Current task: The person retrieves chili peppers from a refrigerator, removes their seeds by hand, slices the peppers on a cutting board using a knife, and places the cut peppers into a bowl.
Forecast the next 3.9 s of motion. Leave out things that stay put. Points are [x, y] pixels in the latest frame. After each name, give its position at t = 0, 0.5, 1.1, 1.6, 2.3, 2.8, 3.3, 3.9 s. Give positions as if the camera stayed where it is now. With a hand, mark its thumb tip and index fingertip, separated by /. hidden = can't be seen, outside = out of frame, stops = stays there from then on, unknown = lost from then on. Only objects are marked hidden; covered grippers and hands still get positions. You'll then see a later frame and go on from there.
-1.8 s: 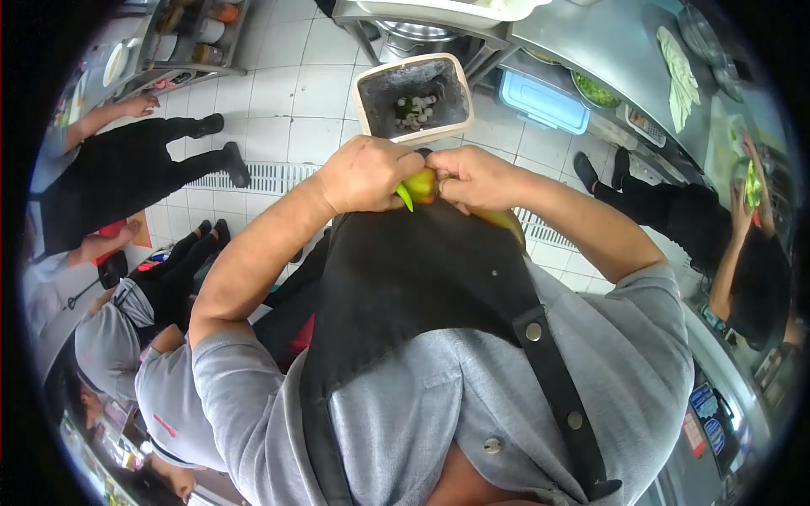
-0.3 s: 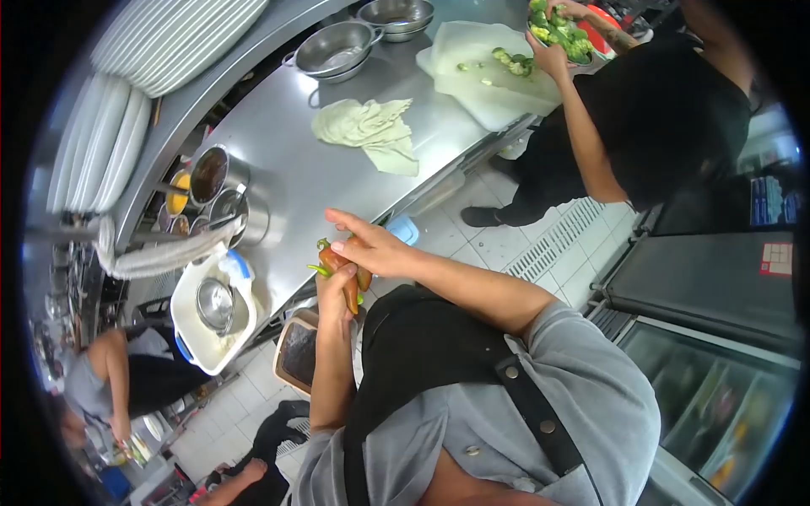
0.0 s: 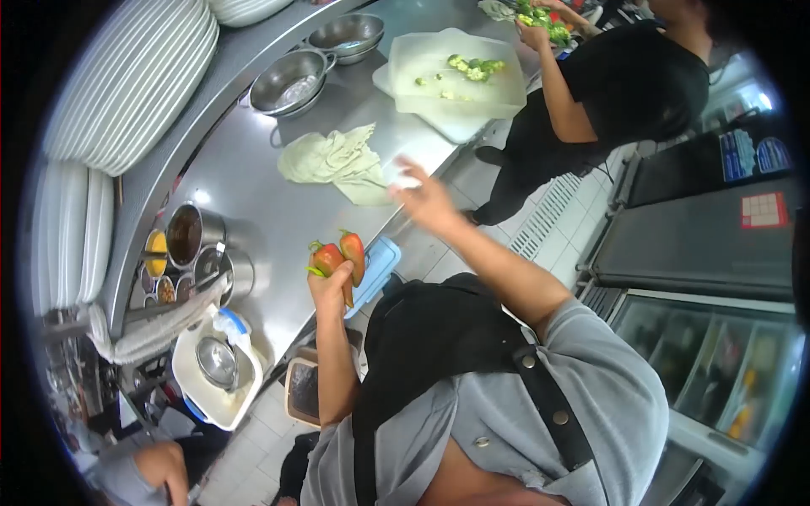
red-green pepper: [329, 259] [308, 221] [316, 219] [372, 137] [441, 92] [439, 94] [445, 98] [397, 140]
orange-green pepper: [353, 254] [327, 220] [332, 201] stops
thin green chilies: [316, 271] [303, 224] [314, 222] [365, 145] [438, 93] [435, 93] [441, 98] [390, 145]
translucent plastic tub: [456, 73] [451, 67] outside outside stops
orange-handled knife: hidden [520, 62] [520, 62] [468, 57] [492, 77] [471, 74] [465, 84] [468, 94]
left hand: [343, 263]/[331, 247] [327, 221]/[301, 214] [327, 208]/[301, 219] [386, 137]/[359, 134] [446, 95]/[440, 86] [442, 96]/[436, 86] [449, 105]/[441, 90] [411, 142]/[380, 137]
right hand: [391, 190]/[401, 159] [505, 93]/[510, 97] [487, 29]/[485, 33] [493, 79]/[487, 66] [507, 119]/[489, 99] [489, 113]/[470, 94] [485, 120]/[466, 102] [490, 119]/[472, 101]

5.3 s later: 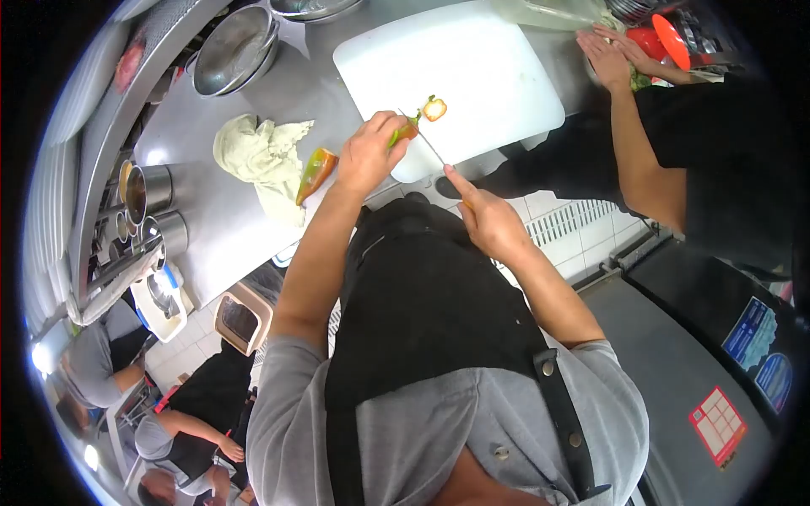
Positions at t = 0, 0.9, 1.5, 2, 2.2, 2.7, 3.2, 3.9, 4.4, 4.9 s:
orange-green pepper: [404, 130] [379, 135] [315, 176] [324, 171] stops
thin green chilies: [392, 138] [365, 143] [317, 181] [262, 227] [257, 279] [267, 249] [276, 173] [272, 166] [266, 170] [217, 190]
orange-handled knife: [440, 161] [467, 134] [465, 74] stops
pale green cloth: [262, 158] [262, 158] [262, 158] [262, 158] [262, 158] [262, 158] [251, 148] [262, 155] [260, 150] [215, 164]
pepper stem ends: [434, 109] [434, 109] [425, 112] [208, 243] hidden hidden hidden hidden hidden hidden
left hand: [402, 141]/[401, 123] [382, 152]/[366, 130] [319, 185]/[297, 177] [255, 242]/[246, 230] [245, 283]/[244, 273] [270, 260]/[253, 240] [279, 172]/[267, 149] [272, 165]/[260, 153] [269, 165]/[257, 154] [218, 189]/[206, 185]
right hand: [460, 207]/[448, 165] [461, 145]/[458, 109] [404, 124]/[402, 109] [194, 281]/[190, 269] [181, 345]/[164, 335] [333, 220]/[339, 187] [424, 74]/[439, 48] [617, 4]/[614, 2] [659, 60]/[658, 59] outside

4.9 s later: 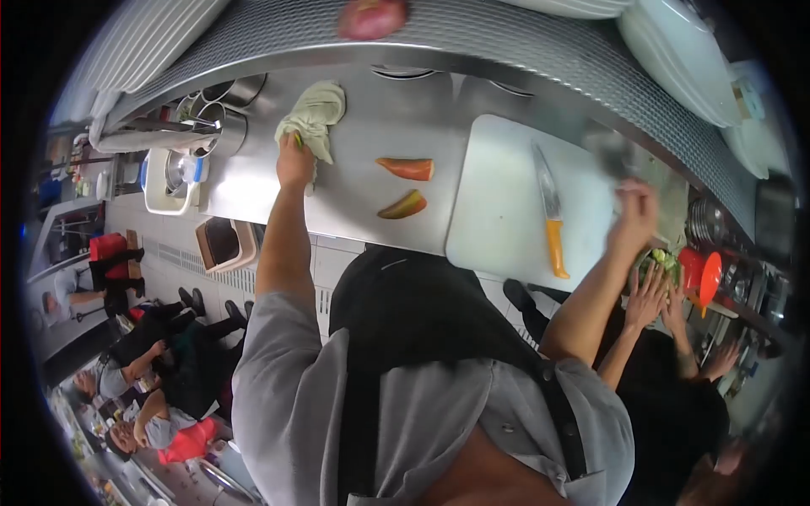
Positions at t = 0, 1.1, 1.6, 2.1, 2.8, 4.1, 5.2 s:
red-green pepper: [406, 167] [431, 160] [488, 203] [488, 206] [498, 195] [401, 227] [189, 276]
thin green chilies: [297, 139] [305, 155] stops
orange-handled knife: [552, 213] [545, 202] [521, 258] [505, 235] [500, 201] [517, 221] [517, 221]
pale green cloth: [313, 116] [298, 127] stops
small steel bowl: [614, 154] [342, 186] stops
left hand: [300, 141]/[292, 128] [417, 171]/[426, 146] [492, 200]/[487, 175] [483, 208]/[481, 181] [494, 209]/[493, 179] [385, 233]/[384, 197] [177, 286]/[180, 279]
right hand: [621, 187]/[622, 186] [536, 238]/[545, 223] [513, 278]/[531, 250] [500, 253]/[515, 220] [499, 234]/[506, 199] [387, 237]/[382, 209] [176, 276]/[177, 274]

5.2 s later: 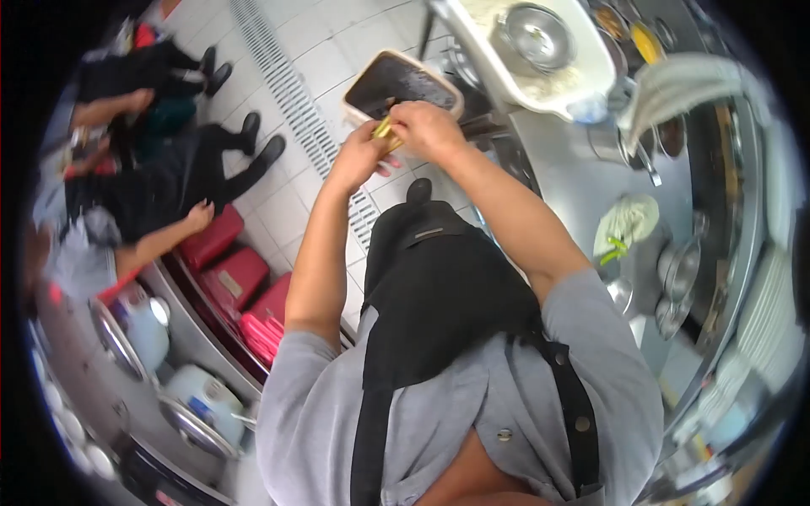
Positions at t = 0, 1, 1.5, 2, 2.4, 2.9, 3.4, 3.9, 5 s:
red-green pepper: [385, 132] [611, 299] stops
orange-green pepper: [598, 330] [598, 330] [598, 330] [598, 330] [598, 330] [597, 344] [595, 360] [592, 377] [607, 364]
orange-handled knife: [622, 388] [622, 388] [622, 388] [622, 388] [622, 388] [622, 388] [622, 388] [618, 379] [606, 386]
yellow-green pepper half: hidden [602, 358] [622, 340] [606, 310] [607, 304] [609, 298] stops
left hand: [381, 138]/[387, 129] [620, 313]/[622, 302] [621, 347]/[629, 331] [610, 322]/[614, 314] [613, 334]/[626, 331] [596, 337]/[595, 331] [578, 363]/[583, 355] [585, 382]/[598, 372] [606, 365]/[618, 357]
right hand: [393, 124]/[392, 120] [612, 362]/[619, 351] [629, 348]/[636, 341] [618, 318]/[617, 309] [614, 352]/[616, 346] [643, 372]/[652, 365] [601, 304]/[637, 281] [608, 383]/[616, 384] [600, 393]/[611, 383]

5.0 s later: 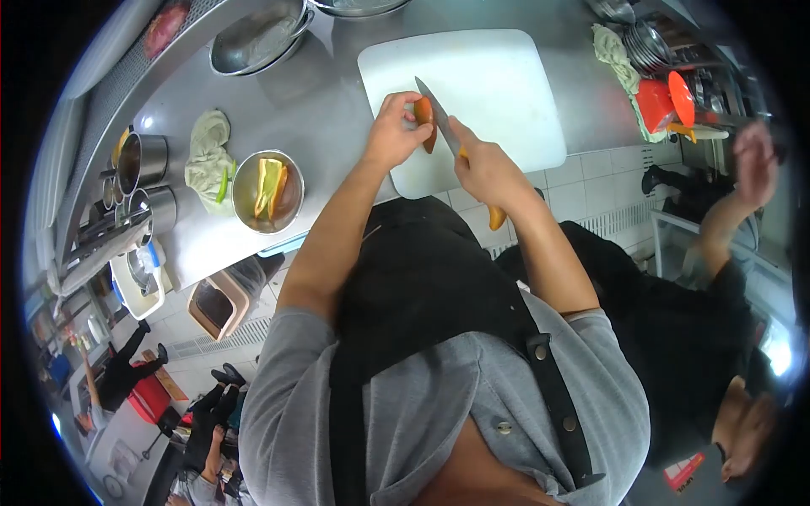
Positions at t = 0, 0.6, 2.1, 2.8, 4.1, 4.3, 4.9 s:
orange-green pepper: [425, 123] [428, 120] [248, 230] [269, 183] stops
orange-handled knife: [451, 139] [458, 204] [484, 97] stops
orange pepper half: hidden hidden [354, 171] [360, 145] [199, 357] [196, 351] [187, 343]
left hand: [423, 128]/[415, 98] [420, 128]/[411, 94] [224, 257]/[216, 241] [310, 208]/[300, 176] [197, 362]/[198, 355] [194, 355]/[196, 351] [185, 350]/[188, 347]
right hand: [459, 159]/[454, 120] [474, 241]/[469, 197] [283, 187]/[278, 184] [355, 135]/[365, 123] [202, 353]/[200, 350] [199, 333]/[199, 329] [181, 341]/[182, 337]

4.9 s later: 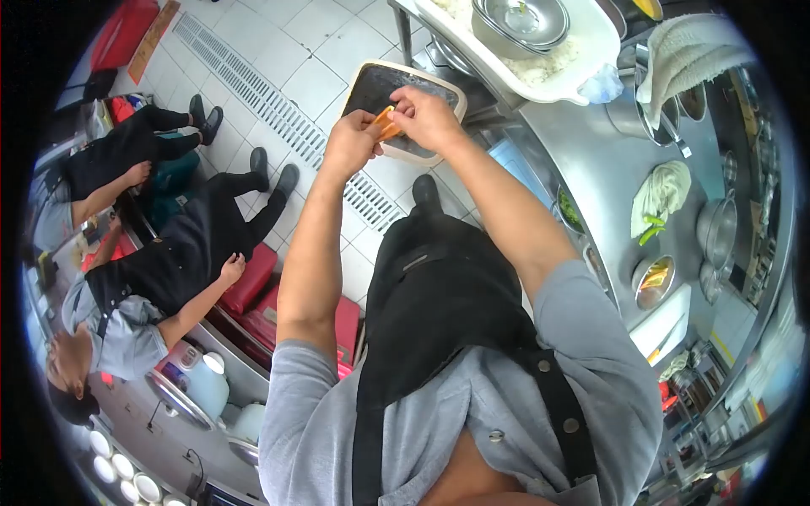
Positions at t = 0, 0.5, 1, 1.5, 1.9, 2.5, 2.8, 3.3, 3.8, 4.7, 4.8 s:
orange-green pepper: [653, 284] [653, 284] [653, 284] [653, 284] [656, 285] [666, 321] [648, 328] stops
orange-handled knife: [666, 338] [666, 338] [666, 338] [666, 338] [666, 338] [656, 356] [647, 366] [645, 356] [653, 348] stops
orange pepper half: [385, 123] [336, 132] [636, 271] [645, 297] stops
left hand: [375, 126]/[376, 125] [329, 134]/[326, 136] [644, 278]/[643, 272] [662, 252]/[665, 244] [662, 290]/[670, 282] [671, 332]/[679, 321] [651, 336]/[658, 328] [652, 340]/[660, 331] [656, 336]/[659, 334] [649, 340]/[656, 335] [651, 340]/[657, 336]
right hand: [390, 111]/[393, 107] [420, 104]/[408, 95] [653, 312]/[655, 309] [676, 330]/[677, 329] [667, 334]/[675, 331] [648, 368]/[655, 363] [637, 380]/[649, 370] [636, 371]/[651, 358] [637, 370]/[654, 357] stops

